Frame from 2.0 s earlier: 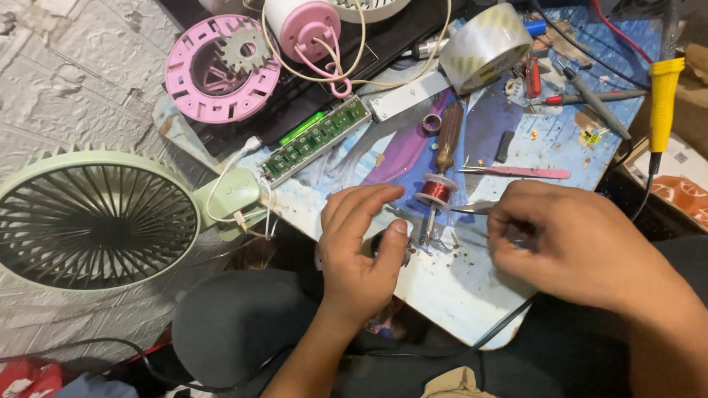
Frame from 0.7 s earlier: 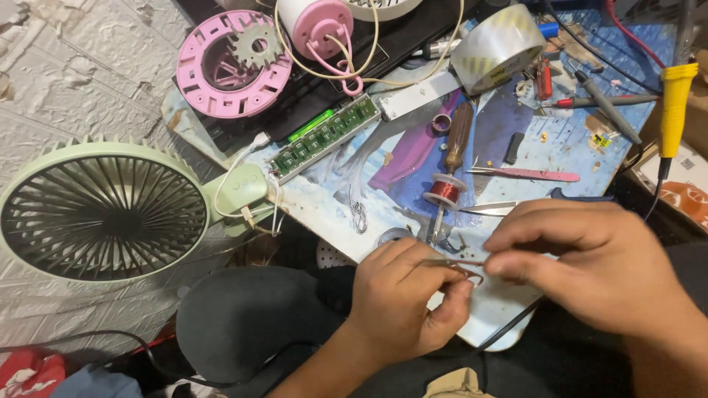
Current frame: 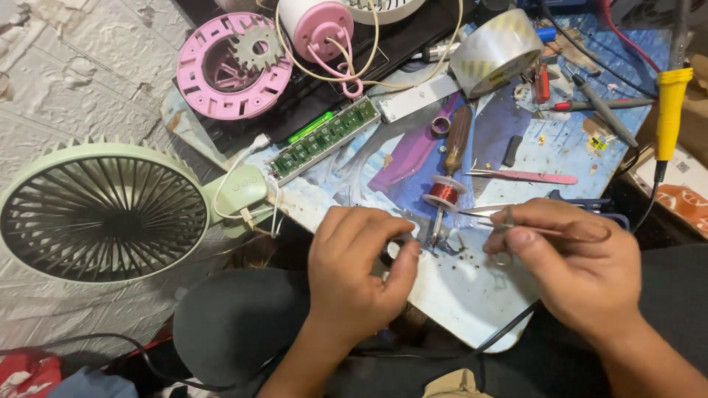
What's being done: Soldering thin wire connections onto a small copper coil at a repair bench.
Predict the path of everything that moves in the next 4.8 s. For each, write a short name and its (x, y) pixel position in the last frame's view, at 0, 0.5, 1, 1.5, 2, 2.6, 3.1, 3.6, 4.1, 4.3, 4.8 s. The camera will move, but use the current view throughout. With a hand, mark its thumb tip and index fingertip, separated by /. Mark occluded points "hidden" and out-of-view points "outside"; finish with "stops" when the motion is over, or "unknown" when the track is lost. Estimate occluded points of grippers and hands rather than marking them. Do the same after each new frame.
small rose-gold scissors: (542, 230) (508, 271) (482, 257) (475, 257) (476, 258) (477, 264) (478, 258) (475, 230) stops
left hand: (410, 242)/(409, 230) (427, 245)/(429, 243) (417, 239)/(426, 241) (418, 233)/(423, 237) (420, 235)/(425, 241) (422, 235)/(426, 242) stops
right hand: (512, 230)/(502, 223) (472, 248)/(466, 236) (450, 246)/(446, 238) (444, 243)/(446, 244) (446, 242)/(442, 239) (441, 246)/(444, 239) (443, 240)/(443, 242) (444, 236)/(444, 249) stops

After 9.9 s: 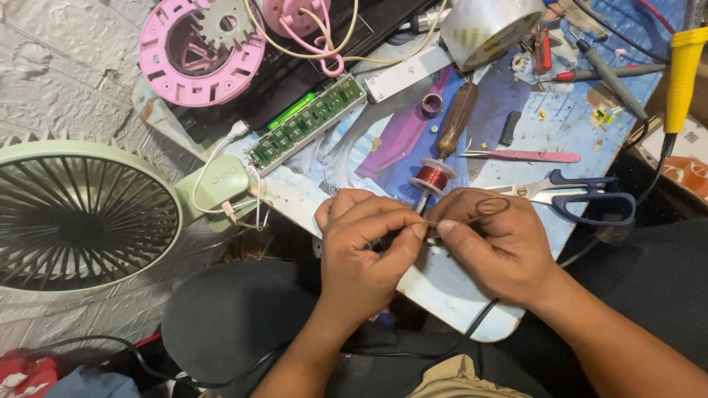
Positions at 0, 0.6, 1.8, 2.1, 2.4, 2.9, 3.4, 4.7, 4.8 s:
small rose-gold scissors: (471, 217) (471, 216) (456, 267) (456, 271) stops
right hand: (442, 221)/(443, 237) (441, 220)/(446, 239) (439, 234)/(435, 220) (447, 240)/(440, 221) (447, 245)/(439, 221) (442, 229)/(440, 219) (445, 236)/(439, 221) (435, 228)/(439, 223) (435, 229)/(439, 225)

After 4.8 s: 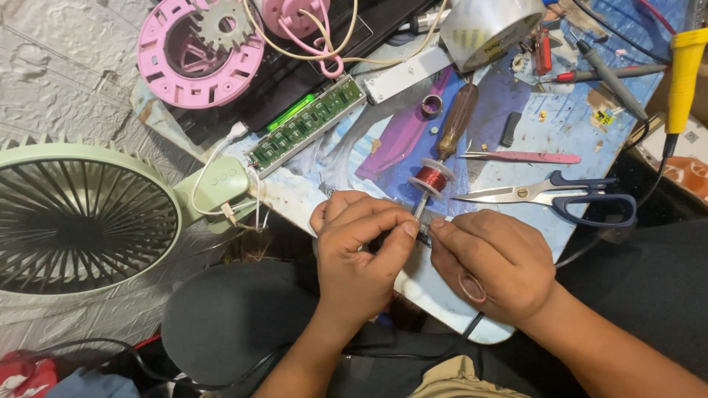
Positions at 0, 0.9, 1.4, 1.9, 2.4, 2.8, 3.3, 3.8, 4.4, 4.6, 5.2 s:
small rose-gold scissors: (461, 271) (485, 264) (478, 256) (479, 257) (483, 246) (485, 247) (476, 258) (464, 266) stops
left hand: (412, 223)/(416, 233) (414, 227)/(419, 235) (407, 238)/(417, 238) (417, 236)/(419, 242) (427, 232)/(424, 237) (420, 233)/(421, 242) (408, 225)/(409, 232) stops
right hand: (435, 230)/(439, 226) (445, 227)/(442, 216) (455, 232)/(418, 224) (438, 235)/(426, 226) (439, 222)/(434, 218) (438, 224)/(431, 221) (450, 238)/(450, 215) (435, 235)/(434, 229) (435, 235)/(432, 225) stops

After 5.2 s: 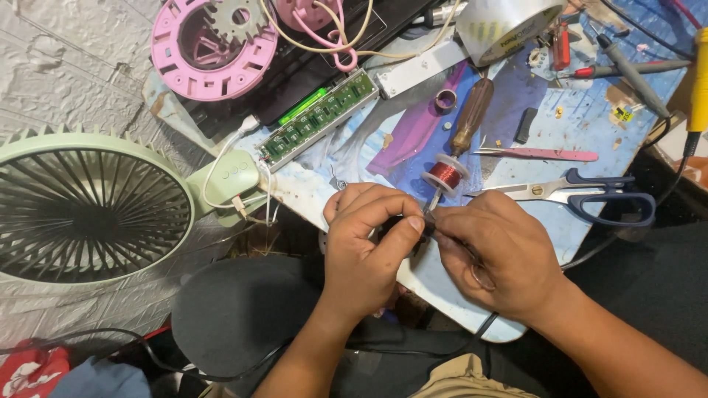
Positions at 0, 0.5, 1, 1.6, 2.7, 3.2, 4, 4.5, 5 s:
small rose-gold scissors: (473, 261) (494, 252) (489, 243) (495, 240) (482, 215) (520, 233) (500, 230) (499, 238) (499, 238)
left hand: (418, 220)/(419, 232) (424, 224)/(424, 236) (430, 227)/(431, 236) (428, 226)/(430, 235) (434, 230)/(438, 239) (437, 229)/(437, 236) (448, 231)/(453, 245) stops
right hand: (444, 234)/(438, 226) (469, 214)/(441, 208) (444, 227)/(440, 213) (447, 230)/(448, 207) (453, 221)/(447, 219) (491, 257)/(491, 228) (479, 247)/(477, 216) (478, 237)/(466, 229) (468, 234)/(471, 237)

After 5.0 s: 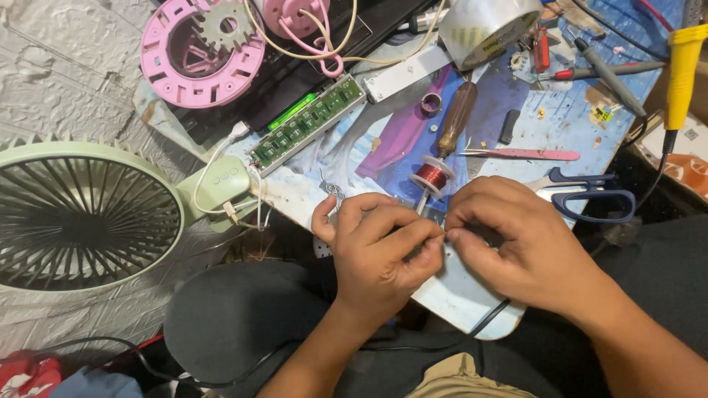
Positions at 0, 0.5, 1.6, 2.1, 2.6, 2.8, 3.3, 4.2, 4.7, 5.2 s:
yellow-handled soldering iron: (684, 60) (684, 60) (684, 60) (684, 60) (685, 55) (683, 55) outside outside outside outside
left hand: (429, 228)/(435, 242) (429, 230)/(433, 240) (429, 231)/(429, 231) (394, 227)/(414, 206) (383, 215)/(400, 199) (385, 215)/(400, 198) (387, 213)/(401, 199) (386, 216)/(400, 201) (387, 215)/(400, 201) (377, 209)/(392, 195)
right hand: (453, 230)/(456, 232) (455, 235)/(448, 220) (645, 128)/(640, 117) (686, 83)/outside (677, 63)/outside (670, 70)/(701, 49) outside outside/(704, 60) outside/(677, 85) outside

